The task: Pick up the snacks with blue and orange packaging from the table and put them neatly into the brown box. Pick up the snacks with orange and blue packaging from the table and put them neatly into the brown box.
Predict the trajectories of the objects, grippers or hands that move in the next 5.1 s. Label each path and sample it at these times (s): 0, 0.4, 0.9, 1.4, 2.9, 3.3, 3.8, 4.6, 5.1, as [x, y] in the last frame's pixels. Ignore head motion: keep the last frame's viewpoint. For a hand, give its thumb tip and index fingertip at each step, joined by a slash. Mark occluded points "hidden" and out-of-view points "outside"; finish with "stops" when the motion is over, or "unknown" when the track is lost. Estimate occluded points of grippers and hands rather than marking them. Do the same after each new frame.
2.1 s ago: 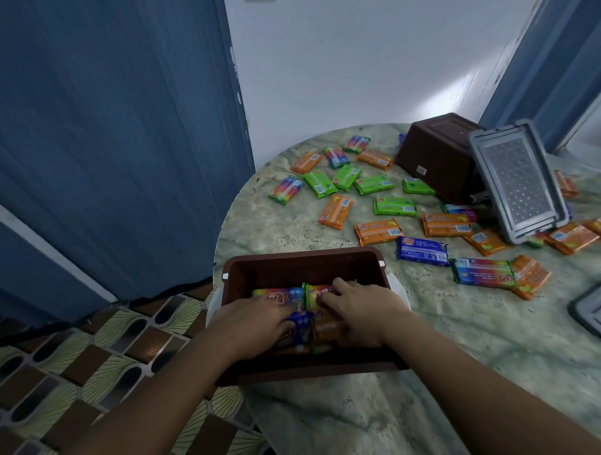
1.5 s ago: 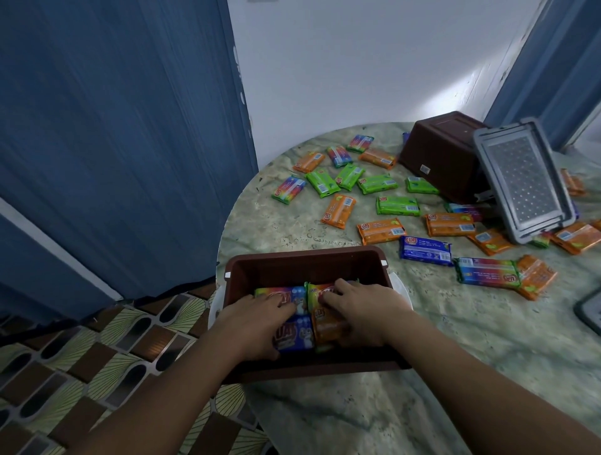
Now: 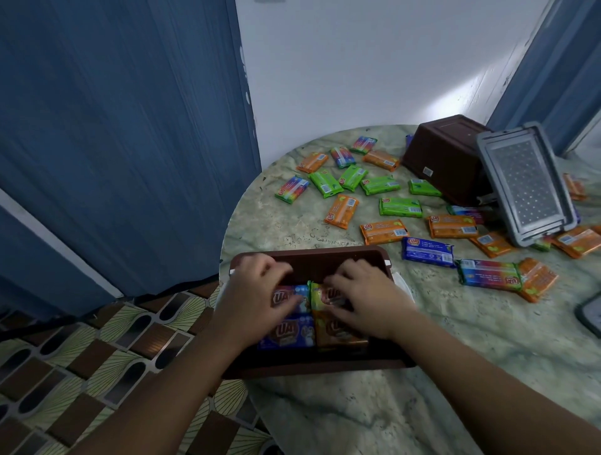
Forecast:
brown plastic box: [315, 312] [316, 316] [362, 302] [401, 307] stops
orange snack packet: [384, 231] [384, 231] [384, 231] [384, 231] [392, 230] [405, 201] [383, 272] [383, 285] [378, 283]
blue snack packet: [428, 250] [428, 250] [428, 250] [428, 250] [420, 249] [440, 216] [429, 288] [422, 301] [421, 296]
left hand: [302, 298]/[290, 267] [256, 269]/[239, 275] [303, 246]/[294, 245] [348, 242]/[338, 233] [391, 246]/[386, 220] [409, 218]/[394, 189] [372, 293]/[390, 253] [391, 275]/[396, 260] [377, 287]/[390, 277]
right hand: [328, 308]/[328, 279] [372, 265]/[379, 263] [434, 276]/[438, 273] [486, 298]/[492, 295] [414, 264]/[425, 237] [425, 227]/[452, 214] [422, 309]/[435, 267] [419, 314]/[426, 272] [419, 300]/[419, 275]

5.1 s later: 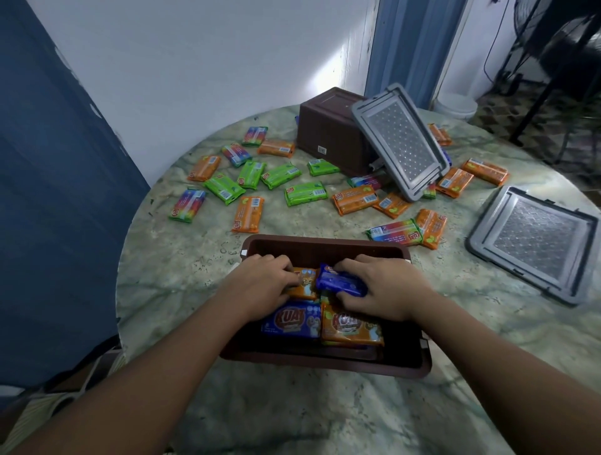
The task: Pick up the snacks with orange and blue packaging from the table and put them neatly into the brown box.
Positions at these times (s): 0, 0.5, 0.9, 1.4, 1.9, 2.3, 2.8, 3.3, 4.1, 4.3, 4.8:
brown plastic box: [326, 307] [326, 307] [326, 307] [326, 307] [326, 307] [323, 305] [323, 307] [268, 292] [181, 264] stops
orange snack packet: [297, 284] [298, 283] [299, 284] [298, 283] [169, 252] stops
blue snack packet: [341, 281] [341, 285] [341, 286] [341, 286] [205, 248] stops
left hand: [297, 290]/[308, 273] [299, 291]/[308, 271] [297, 291]/[307, 272] [301, 290]/[309, 270] [302, 279]/[291, 260] [275, 250]/[248, 236] [256, 248]/[247, 238] [210, 241]/[202, 240] [135, 225]/[126, 221] [137, 226]/[130, 218] [153, 231]/[150, 211]
right hand: [336, 291]/[332, 264] [339, 275]/[335, 259] [342, 302]/[332, 259] [342, 302]/[332, 266] [344, 272]/[353, 255] [372, 257]/[392, 251] [371, 255]/[390, 251] [321, 244]/[340, 241] [237, 224]/[254, 219] [238, 225]/[255, 220] [229, 218]/[255, 219]

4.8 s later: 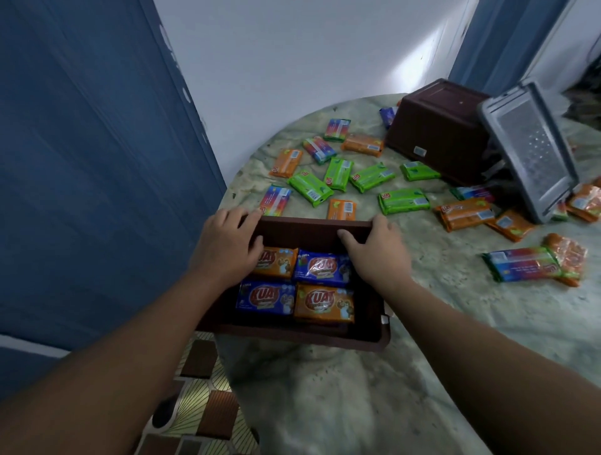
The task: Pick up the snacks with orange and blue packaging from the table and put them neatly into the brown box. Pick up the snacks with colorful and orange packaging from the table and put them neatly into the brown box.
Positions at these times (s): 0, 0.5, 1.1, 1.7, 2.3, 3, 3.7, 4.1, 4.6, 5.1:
rainbow snack packet: [275, 200] [275, 200] [281, 197] [284, 176] [282, 273] [280, 296] [284, 295] stops
orange snack packet: [342, 211] [342, 211] [341, 214] [336, 181] [329, 271] [330, 283] [326, 270] [327, 296] [327, 282] [335, 283]
left hand: [257, 236]/[253, 213] [277, 188]/[261, 197] [280, 214]/[266, 184] [289, 188]/[267, 168] [267, 275]/[266, 263] [272, 309]/[282, 259] [272, 309]/[276, 272] stops
right hand: [341, 230]/[367, 232] [329, 195]/[347, 209] [324, 230]/[354, 203] [313, 188]/[345, 181] [311, 295]/[329, 256] [310, 306]/[325, 265] [318, 267]/[321, 259] [316, 282]/[314, 264] [308, 287]/[323, 273] [318, 276]/[320, 242]

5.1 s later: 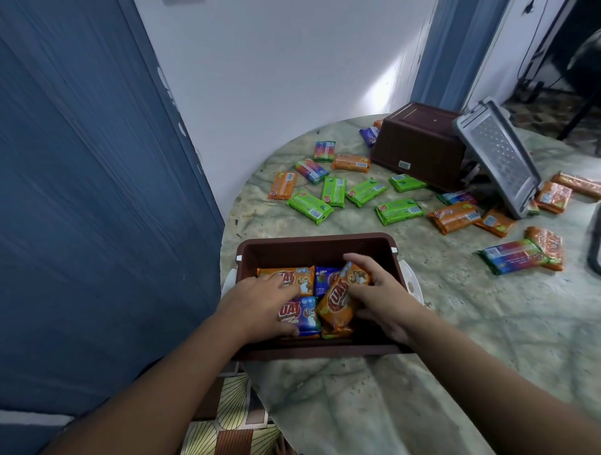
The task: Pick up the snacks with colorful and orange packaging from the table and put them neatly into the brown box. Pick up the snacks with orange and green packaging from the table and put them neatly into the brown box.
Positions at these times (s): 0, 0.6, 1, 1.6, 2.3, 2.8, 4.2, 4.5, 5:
brown plastic box: [321, 296] [321, 296] [321, 296] [323, 297] [299, 270] [294, 249] stops
rainbow snack packet: [297, 314] [297, 315] [296, 315] [279, 288] stops
orange snack packet: [343, 296] [341, 314] [340, 315] [326, 291] stops
orange snack packet: [283, 185] [283, 185] [283, 185] [283, 185] [283, 185] [283, 185] [285, 183] [289, 186] [288, 173]
green snack packet: [311, 207] [311, 207] [311, 207] [311, 207] [311, 207] [311, 207] [303, 203] [305, 206] [309, 169]
left hand: [304, 328]/[299, 289] [299, 331]/[301, 288] [300, 331]/[301, 287] [290, 275]/[247, 237] [249, 229]/[248, 218] [250, 207]/[250, 193] [290, 185]/[277, 176] [295, 197]/[279, 176] [292, 186]/[279, 169]
right hand: [345, 290]/[341, 257] [343, 333]/[343, 281] [341, 328]/[333, 275] [348, 260]/[351, 236] [335, 232]/[340, 219] [328, 218]/[336, 205] [297, 213]/[313, 196] [300, 217]/[316, 197] [294, 175]/[319, 167]

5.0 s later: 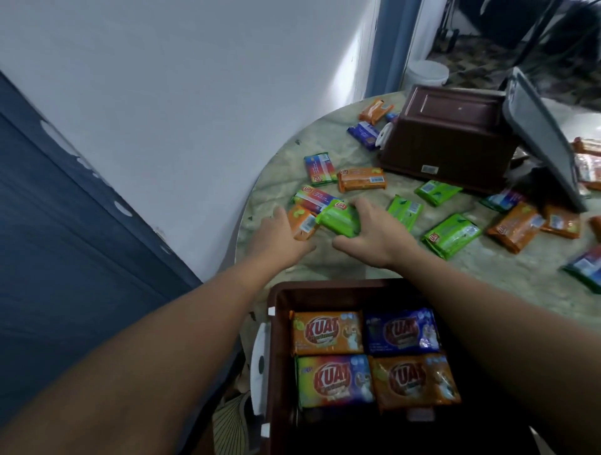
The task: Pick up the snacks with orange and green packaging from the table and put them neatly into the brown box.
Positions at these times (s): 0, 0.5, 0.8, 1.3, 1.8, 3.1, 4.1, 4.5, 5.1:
brown plastic box: [380, 373] [380, 373] [380, 373] [380, 373] [380, 373] [380, 373] [380, 373] [379, 364] [359, 319]
orange snack packet: [300, 222] [335, 284] [342, 312] [347, 323] [340, 327] [337, 329] [321, 284] stops
green snack packet: [340, 218] [392, 276] [395, 326] [391, 329] [392, 329] [396, 327] [384, 287] stops
left hand: [316, 243]/[284, 218] [340, 318]/[322, 258] [348, 342]/[342, 296] [353, 325]/[345, 302] [356, 353]/[348, 299] [350, 352]/[352, 310] [347, 318]/[319, 276] [326, 294]/[299, 297] [320, 256]/[296, 252]
right hand: [331, 240]/[348, 209] [387, 313]/[394, 249] [401, 364]/[388, 295] [397, 362]/[382, 295] [399, 365]/[383, 297] [402, 315]/[383, 300] [408, 308]/[410, 278] [403, 290]/[406, 273] [390, 257]/[396, 247]

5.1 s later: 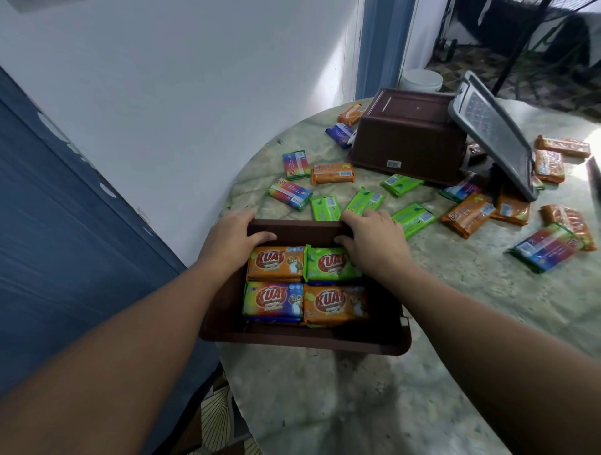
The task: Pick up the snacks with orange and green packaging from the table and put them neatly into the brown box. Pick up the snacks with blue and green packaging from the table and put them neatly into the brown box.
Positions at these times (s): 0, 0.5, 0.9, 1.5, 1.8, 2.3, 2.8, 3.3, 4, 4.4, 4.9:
rainbow and blue snack packet: [290, 193] [290, 193] [290, 193] [296, 202] [294, 209] [280, 167] [275, 276] [277, 284] [278, 295] stops
green snack packet: [326, 209] [326, 209] [326, 209] [323, 212] [323, 203] [326, 181] [331, 277] [329, 276] [323, 268] [328, 286] [327, 267]
left hand: [277, 234]/[257, 231] [286, 223]/[260, 234] [291, 203]/[280, 203] [287, 211]/[292, 189] [288, 223]/[290, 199] [295, 192]/[273, 160] [278, 306]/[272, 262] [279, 277]/[279, 263] [280, 312]/[289, 278] stops
right hand: [336, 234]/[344, 226] [317, 196]/[342, 226] [315, 211]/[335, 213] [312, 234]/[335, 203] [307, 215]/[337, 198] [303, 197]/[333, 172] [321, 308]/[328, 254] [320, 304]/[323, 250] [333, 270]/[328, 249] [325, 276]/[315, 258] [326, 267]/[345, 253]

